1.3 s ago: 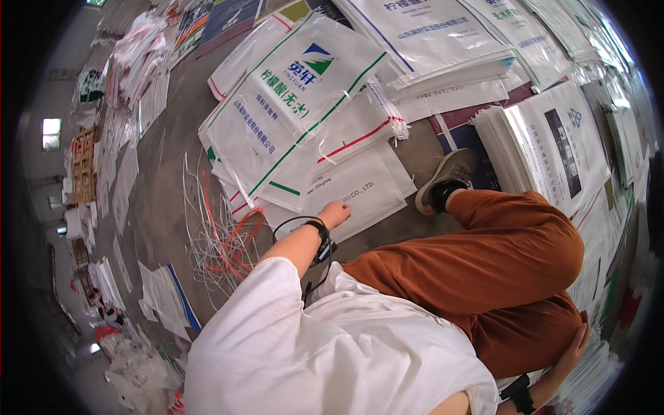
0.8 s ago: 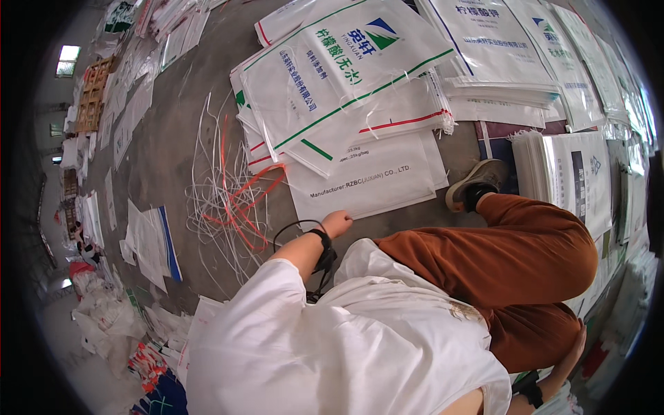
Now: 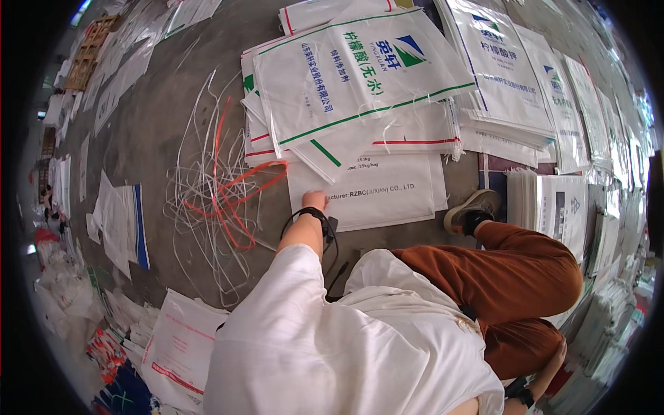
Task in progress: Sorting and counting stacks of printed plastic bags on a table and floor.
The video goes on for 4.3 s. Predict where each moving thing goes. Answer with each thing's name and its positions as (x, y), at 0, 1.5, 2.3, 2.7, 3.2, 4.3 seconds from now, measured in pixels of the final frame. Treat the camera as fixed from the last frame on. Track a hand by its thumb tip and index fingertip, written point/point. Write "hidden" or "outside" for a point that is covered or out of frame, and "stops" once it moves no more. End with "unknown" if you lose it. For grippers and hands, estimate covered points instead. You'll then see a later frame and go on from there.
narrow white plastic strip: hidden (549, 280) (530, 313) (539, 327) (560, 335) (528, 317)
left hand: (341, 187)/(341, 193) (531, 102)/(536, 111) (525, 102)/(527, 98) (465, 31)/(470, 34) (576, 152)/(582, 132) (543, 221)/(536, 215)
right hand: (570, 357)/(566, 351) (519, 414)/(520, 409) outside outside (555, 391)/(551, 387) outside

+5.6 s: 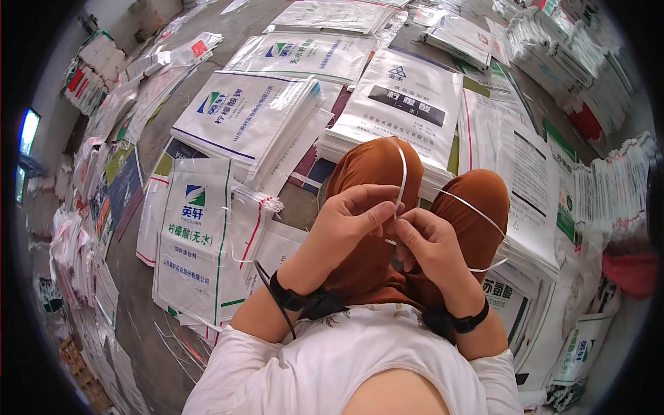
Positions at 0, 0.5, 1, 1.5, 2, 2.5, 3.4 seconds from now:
narrow white plastic strip: (396, 216) (398, 222) (410, 227) (405, 233) (400, 232) (397, 200) (387, 226)
left hand: (391, 208)/(394, 190) (377, 190)/(378, 186) (352, 167)/(357, 164) (254, 141)/(258, 134) (367, 186)/(376, 184) (290, 152)/(304, 149) (243, 158)/(249, 150)
right hand: (400, 223)/(393, 232) (405, 230)/(400, 237) (421, 237)/(415, 236) (419, 248)/(418, 248) (405, 244)/(405, 238) (429, 240)/(432, 209) (487, 208)/(480, 201)

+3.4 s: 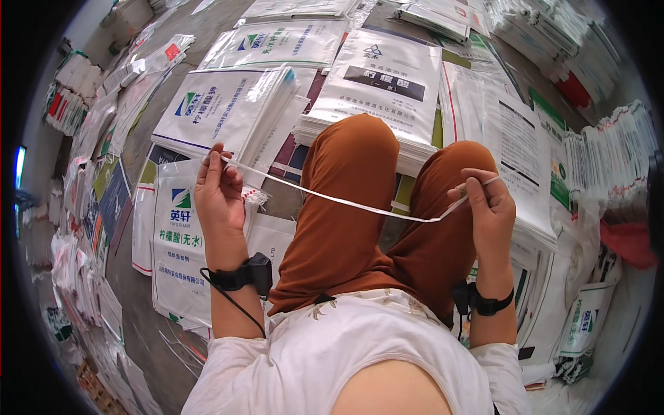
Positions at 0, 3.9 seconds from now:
left hand: (212, 155)/(218, 146) (228, 338)/(230, 333)

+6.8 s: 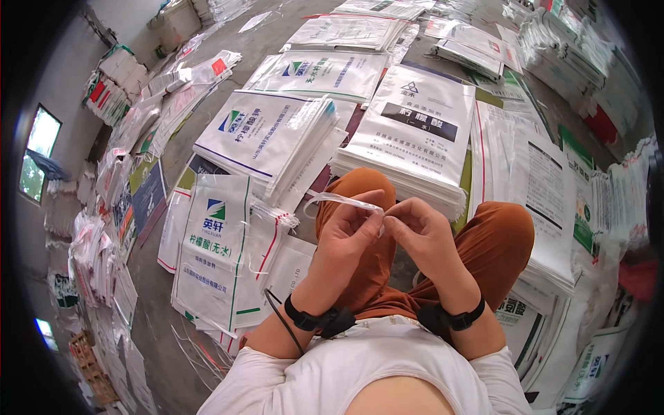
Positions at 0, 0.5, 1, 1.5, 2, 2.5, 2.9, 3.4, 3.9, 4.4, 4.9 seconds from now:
translucent folded plastic strip: (368, 206) (356, 214) (362, 234) (371, 233) (373, 235) (378, 233) (384, 233) (380, 234) (375, 237) stops
left hand: (377, 218)/(377, 193) (327, 198)/(332, 180) (350, 211)/(357, 199) (373, 229)/(372, 217) (368, 231)/(366, 222) (376, 234)/(375, 226) (376, 233)/(378, 227) (375, 235)/(373, 230) (373, 225)/(371, 225) (366, 221)/(363, 219) (370, 225)/(367, 220)
right hand: (389, 222)/(388, 217) (384, 250)/(385, 248) (386, 255)/(388, 248) (374, 238)/(378, 239) (377, 241)/(380, 242) (383, 235)/(384, 237) (390, 230)/(388, 233) (388, 231)/(390, 230) (377, 239)/(380, 236) (409, 375)/(386, 374) (375, 240)/(377, 237)

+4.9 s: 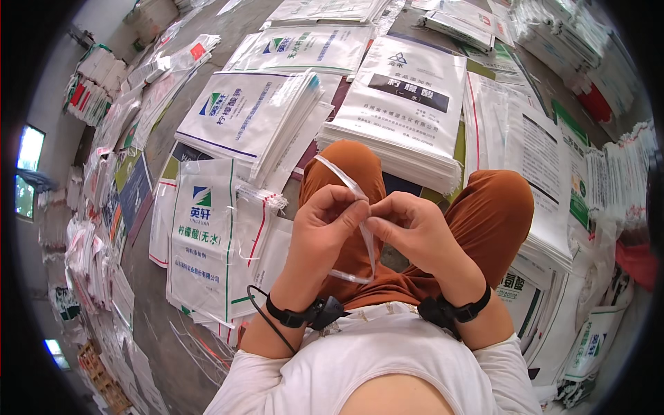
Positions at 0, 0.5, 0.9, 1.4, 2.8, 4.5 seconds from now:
left hand: (363, 205)/(360, 199) (361, 205)/(360, 200) (363, 208)/(361, 203) (365, 211)/(367, 209) (348, 213)/(355, 208) (159, 147)/(160, 142)
right hand: (370, 221)/(371, 217) (365, 223)/(372, 221) (364, 223)/(373, 224) (363, 225)/(378, 224) (387, 203)/(380, 210) (599, 244)/(594, 246)

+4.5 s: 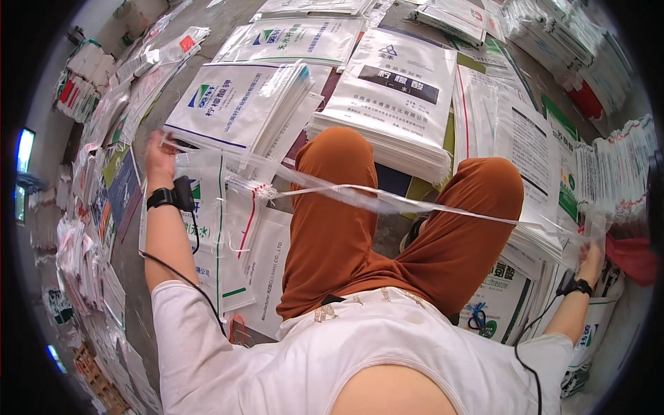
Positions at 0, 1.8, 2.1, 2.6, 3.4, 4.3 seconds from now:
translucent folded plastic strip: (373, 201) (379, 223) (359, 231) (390, 190) (402, 211) (396, 195)
left hand: (169, 129)/(169, 125) (256, 215)/(253, 198) (333, 224)/(338, 209) (352, 200)/(372, 169) (392, 212)/(397, 213) (372, 196)/(377, 192)
right hand: (600, 248)/(595, 250) (483, 233)/(488, 188) (381, 234)/(388, 217) (413, 185)/(405, 206) (409, 201)/(408, 190) (388, 199)/(395, 191)

